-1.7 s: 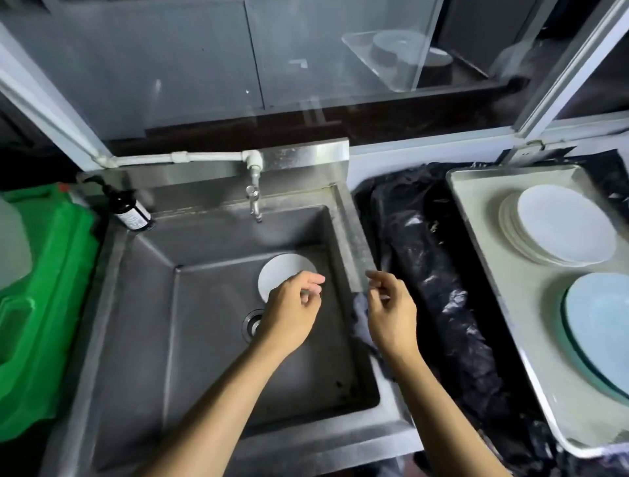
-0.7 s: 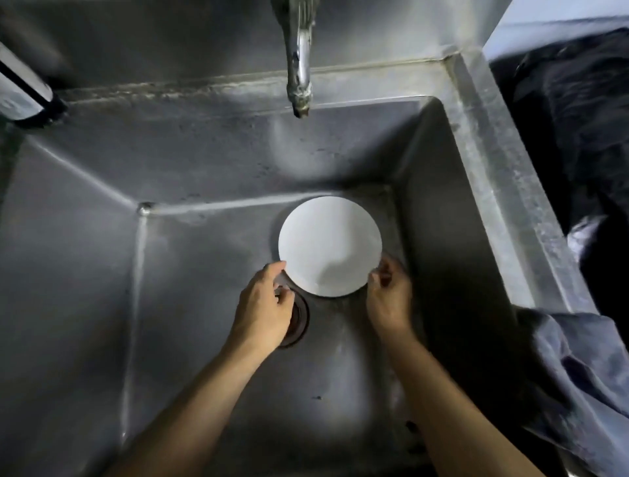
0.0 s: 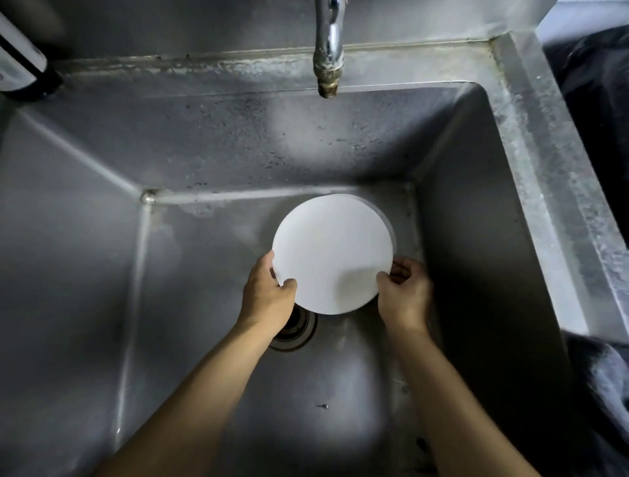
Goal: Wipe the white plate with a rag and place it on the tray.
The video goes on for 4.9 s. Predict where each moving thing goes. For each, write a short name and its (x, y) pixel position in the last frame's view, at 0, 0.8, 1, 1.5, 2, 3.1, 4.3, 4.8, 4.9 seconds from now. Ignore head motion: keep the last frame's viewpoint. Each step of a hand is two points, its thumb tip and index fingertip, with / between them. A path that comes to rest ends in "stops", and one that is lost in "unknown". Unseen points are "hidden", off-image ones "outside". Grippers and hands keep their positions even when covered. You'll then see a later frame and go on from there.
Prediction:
white plate: (332, 254) (243, 395) (246, 424) (234, 426) outside hidden hidden hidden hidden
gray rag with yellow patch: (602, 398) (602, 398) (602, 398) (602, 398) outside (500, 340) hidden (419, 422) (426, 327)
left hand: (285, 287)/(278, 255) (203, 438)/(181, 433) (197, 447)/(182, 425) outside/(230, 412) outside/(254, 455) unknown
right hand: (384, 278)/(391, 262) (339, 357)/(337, 365) (339, 379)/(336, 394) (349, 439)/(343, 414) outside unknown

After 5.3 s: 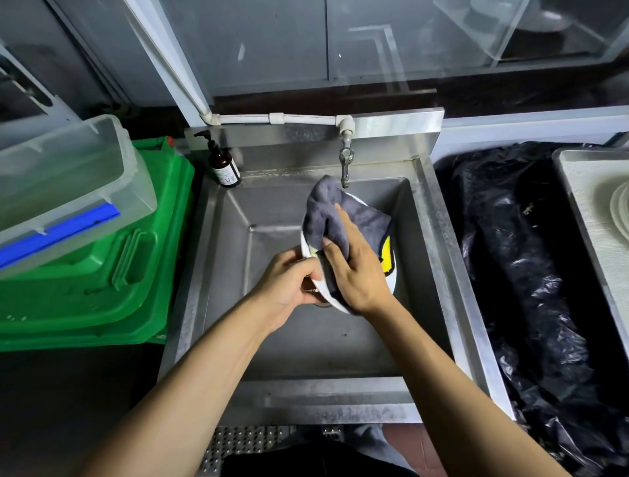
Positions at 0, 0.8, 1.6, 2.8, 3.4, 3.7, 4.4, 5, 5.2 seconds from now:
white plate: (346, 256) (347, 262) (326, 238) (320, 236) (341, 256) (335, 253) (336, 259) (322, 266) (321, 258)
gray rag with yellow patch: (344, 226) (356, 219) (349, 266) (341, 260) (381, 287) (373, 296) (390, 222) (318, 216) (313, 226)
left hand: (317, 280)/(328, 267) (319, 280)/(329, 270) (294, 267)/(309, 253) (299, 252)/(306, 251) (303, 279)/(301, 283) (302, 274)/(307, 253) (305, 282)/(313, 249) (302, 278)/(321, 255) (310, 259)/(321, 239)
right hand: (327, 238)/(333, 208) (338, 229)/(348, 198) (355, 278)/(341, 266) (333, 285)/(343, 277) (384, 240)/(384, 246) (380, 251)/(383, 242) (387, 237)/(380, 222) (328, 229)/(319, 206) (315, 240)/(296, 220)

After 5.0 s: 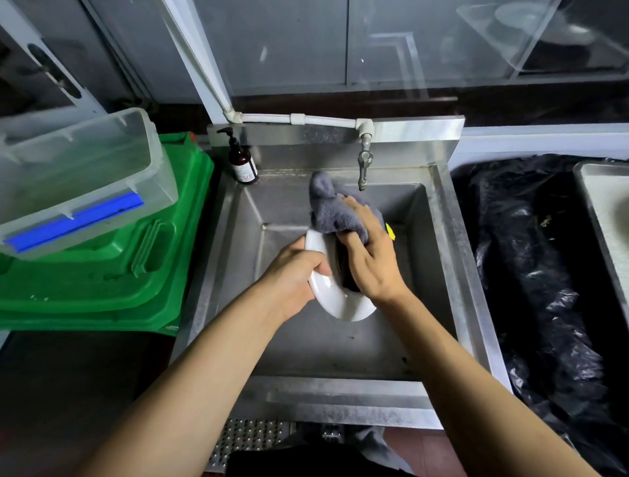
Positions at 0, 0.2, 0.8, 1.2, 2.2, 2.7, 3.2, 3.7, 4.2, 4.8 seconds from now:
white plate: (340, 264) (338, 257) (328, 224) (327, 231) (344, 244) (345, 255) (331, 212) (333, 215) (390, 266) (402, 263)
gray rag with yellow patch: (339, 214) (335, 223) (345, 252) (363, 240) (381, 215) (359, 200) (355, 250) (372, 258) (460, 261) (498, 326)
left hand: (320, 274)/(339, 253) (328, 257)/(339, 237) (308, 252)/(315, 231) (315, 262)/(326, 228) (324, 275)/(337, 253) (322, 278)/(338, 244) (317, 242)/(325, 212) (314, 249)/(317, 217) (369, 285)/(376, 248) (370, 274)/(374, 250)
right hand: (347, 228)/(339, 205) (335, 237)/(319, 217) (340, 280)/(334, 248) (363, 253)/(364, 229) (381, 219)/(378, 215) (366, 204)/(359, 202) (335, 271)/(353, 232) (372, 273)/(377, 249) (462, 273)/(477, 263) (441, 288)/(449, 259)

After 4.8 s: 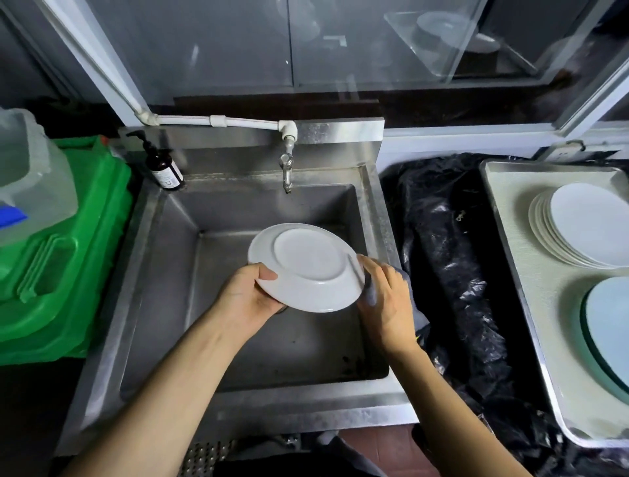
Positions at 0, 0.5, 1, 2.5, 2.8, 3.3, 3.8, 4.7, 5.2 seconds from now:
white plate: (306, 267) (283, 270) (278, 273) (593, 255) (611, 238) (605, 221) (605, 221) (605, 221) hidden
left hand: (275, 280)/(283, 255) (234, 265)/(260, 279) (218, 282)/(218, 275) (532, 244)/(536, 233) (554, 230)/(563, 221) (548, 217)/(565, 209) (561, 216)/(565, 201) (344, 267)/(357, 254) (260, 309)/(272, 294)
right hand: (356, 288)/(361, 258) (328, 261)/(334, 271) (328, 264)/(332, 283) outside outside outside outside (414, 263)/(411, 249) (327, 305)/(326, 295)

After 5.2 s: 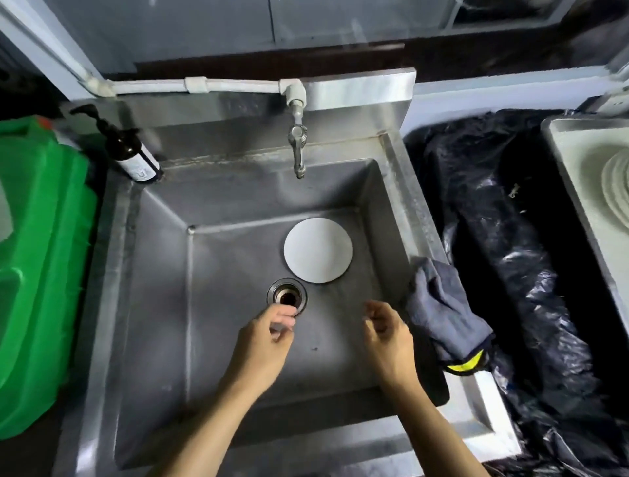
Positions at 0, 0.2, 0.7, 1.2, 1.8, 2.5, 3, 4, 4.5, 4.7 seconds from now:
white plate: (317, 250) (317, 250) (317, 250) (312, 257) (299, 300) (286, 312) (287, 310) (326, 314) (331, 325) (344, 331)
gray rag with yellow patch: (447, 315) (447, 315) (447, 315) (447, 315) (447, 315) (447, 315) (447, 315) (438, 254) (363, 264) (347, 260)
left hand: (283, 335)/(297, 316) (283, 320)/(291, 304) (292, 273)/(292, 263) (287, 281)/(281, 273) (276, 335)/(277, 330) (262, 333)/(259, 324) (278, 346)/(275, 315) (297, 356)/(305, 325) (293, 356)/(305, 340) (300, 356)/(317, 338)
right hand: (367, 321)/(363, 308) (352, 300)/(348, 290) (348, 262)/(348, 257) (344, 261)/(347, 258) (332, 286)/(339, 285) (332, 318)/(333, 309) (358, 319)/(362, 304) (439, 279)/(454, 251) (366, 280)/(367, 255) (327, 282)/(327, 246)

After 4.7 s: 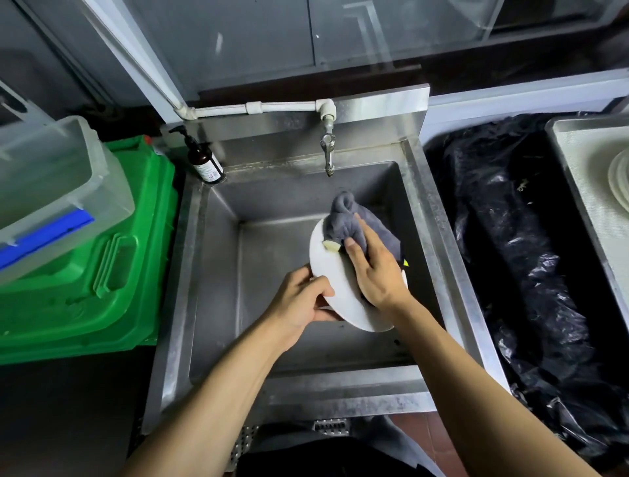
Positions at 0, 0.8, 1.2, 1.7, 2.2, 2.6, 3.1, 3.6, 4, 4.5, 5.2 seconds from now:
white plate: (354, 273) (366, 271) (353, 247) (372, 264) (383, 264) (382, 263) (374, 258) (349, 237) (370, 261) (326, 238) (319, 252)
gray rag with yellow patch: (361, 230) (366, 228) (347, 266) (384, 231) (379, 221) (390, 227) (365, 226) (371, 265) (371, 229) (354, 256) (380, 263)
left hand: (323, 292)/(335, 280) (336, 287)/(347, 279) (322, 273)/(335, 262) (339, 285)/(349, 276) (356, 284)/(365, 274) (353, 283)/(363, 272) (346, 280)/(360, 266) (320, 268)/(322, 255) (338, 283)/(347, 272) (302, 267)/(312, 255) (274, 273)/(274, 276)
right hand: (344, 242)/(346, 219) (350, 235)/(343, 219) (360, 262)/(368, 294) (393, 238)/(397, 213) (378, 226)/(381, 205) (382, 231)/(387, 210) (361, 235)/(359, 215) (390, 268)/(370, 266) (379, 232)/(377, 210) (339, 305)/(339, 274) (367, 238)/(361, 247)

